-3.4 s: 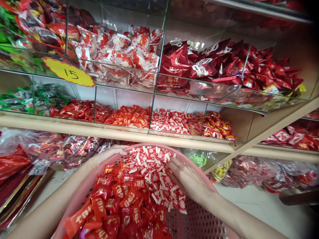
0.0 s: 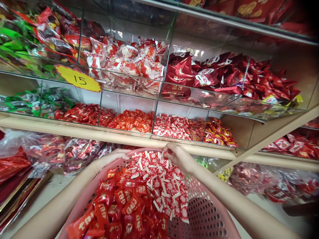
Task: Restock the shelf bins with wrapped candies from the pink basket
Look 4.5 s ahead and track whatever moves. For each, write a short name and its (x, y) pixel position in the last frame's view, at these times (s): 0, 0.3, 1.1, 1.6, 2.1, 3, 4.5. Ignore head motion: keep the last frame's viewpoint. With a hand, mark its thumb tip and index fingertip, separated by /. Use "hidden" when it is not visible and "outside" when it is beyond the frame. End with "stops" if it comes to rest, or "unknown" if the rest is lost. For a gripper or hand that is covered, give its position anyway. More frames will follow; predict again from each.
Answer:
pink perforated plastic basket: (150, 206) (150, 204) (149, 198) (149, 198) (148, 199) (148, 205) (147, 207)
handful of red-and-white candies: hidden hidden hidden (168, 125) (180, 125) (183, 163) (182, 171)
right hand: (166, 155)/(165, 154) (166, 151)/(165, 152) (156, 135)/(154, 128) (163, 128)/(161, 124) (176, 119)/(178, 118) (178, 164)/(173, 159) (177, 172)/(172, 168)

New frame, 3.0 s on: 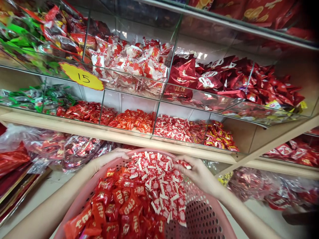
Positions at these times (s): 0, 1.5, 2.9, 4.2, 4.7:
handful of red-and-white candies: (183, 165) (181, 173) hidden hidden hidden
right hand: (178, 165)/(173, 161) (176, 173)/(171, 169) unknown

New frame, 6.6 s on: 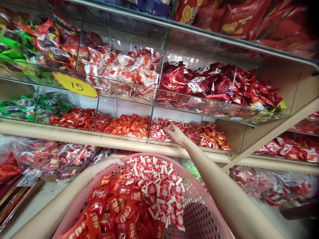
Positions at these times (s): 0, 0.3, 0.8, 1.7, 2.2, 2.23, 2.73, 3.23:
handful of red-and-white candies: (168, 130) (170, 130) (172, 131) (177, 134) (152, 160) (151, 160) (144, 158) (147, 159)
right hand: (165, 130)/(167, 130) (166, 131)/(167, 130) (156, 140)/(160, 136) (173, 128)/(172, 129) (146, 164)/(149, 163) (145, 163)/(148, 164) (142, 160)/(142, 159) (146, 159)/(144, 159)

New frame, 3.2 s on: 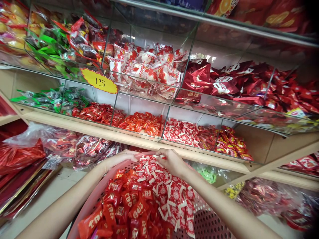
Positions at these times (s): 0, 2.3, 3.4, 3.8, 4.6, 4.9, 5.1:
right hand: (158, 158)/(156, 157) (179, 153)/(186, 161) (189, 168)/(186, 169) (187, 168)/(184, 168) (204, 172)/(195, 158) (202, 180)/(195, 163) (199, 178)/(197, 165)

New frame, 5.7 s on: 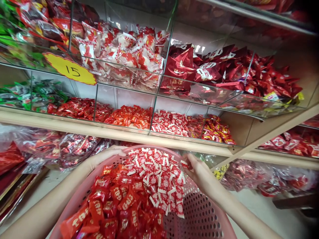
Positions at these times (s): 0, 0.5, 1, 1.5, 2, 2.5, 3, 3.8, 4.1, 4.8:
pink perforated plastic basket: (145, 203) (144, 200) (145, 196) (145, 194) (144, 197) (143, 197) (143, 199) (143, 202) stops
handful of red-and-white candies: hidden hidden hidden hidden (176, 126) (184, 124) (184, 119) (183, 162) (177, 162) hidden
right hand: (186, 167)/(183, 161) (184, 167)/(180, 162) (180, 127)/(181, 125) (166, 134)/(172, 127) (172, 126)/(174, 127) (181, 119)/(182, 119) (184, 115)/(183, 114) (179, 164)/(176, 160) (176, 163)/(173, 162) (184, 153)/(181, 153)

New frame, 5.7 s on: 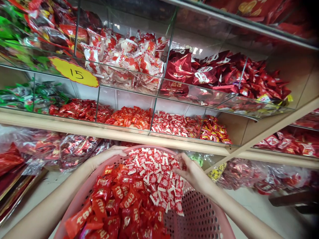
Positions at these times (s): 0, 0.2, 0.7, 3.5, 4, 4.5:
pink perforated plastic basket: (145, 203) (145, 203) (145, 193) hidden hidden (146, 192)
right hand: (175, 168)/(175, 160) (173, 168)/(175, 162) (175, 167)/(171, 162) (152, 133)/(150, 118) (159, 127)/(160, 125) (173, 116)/(173, 117)

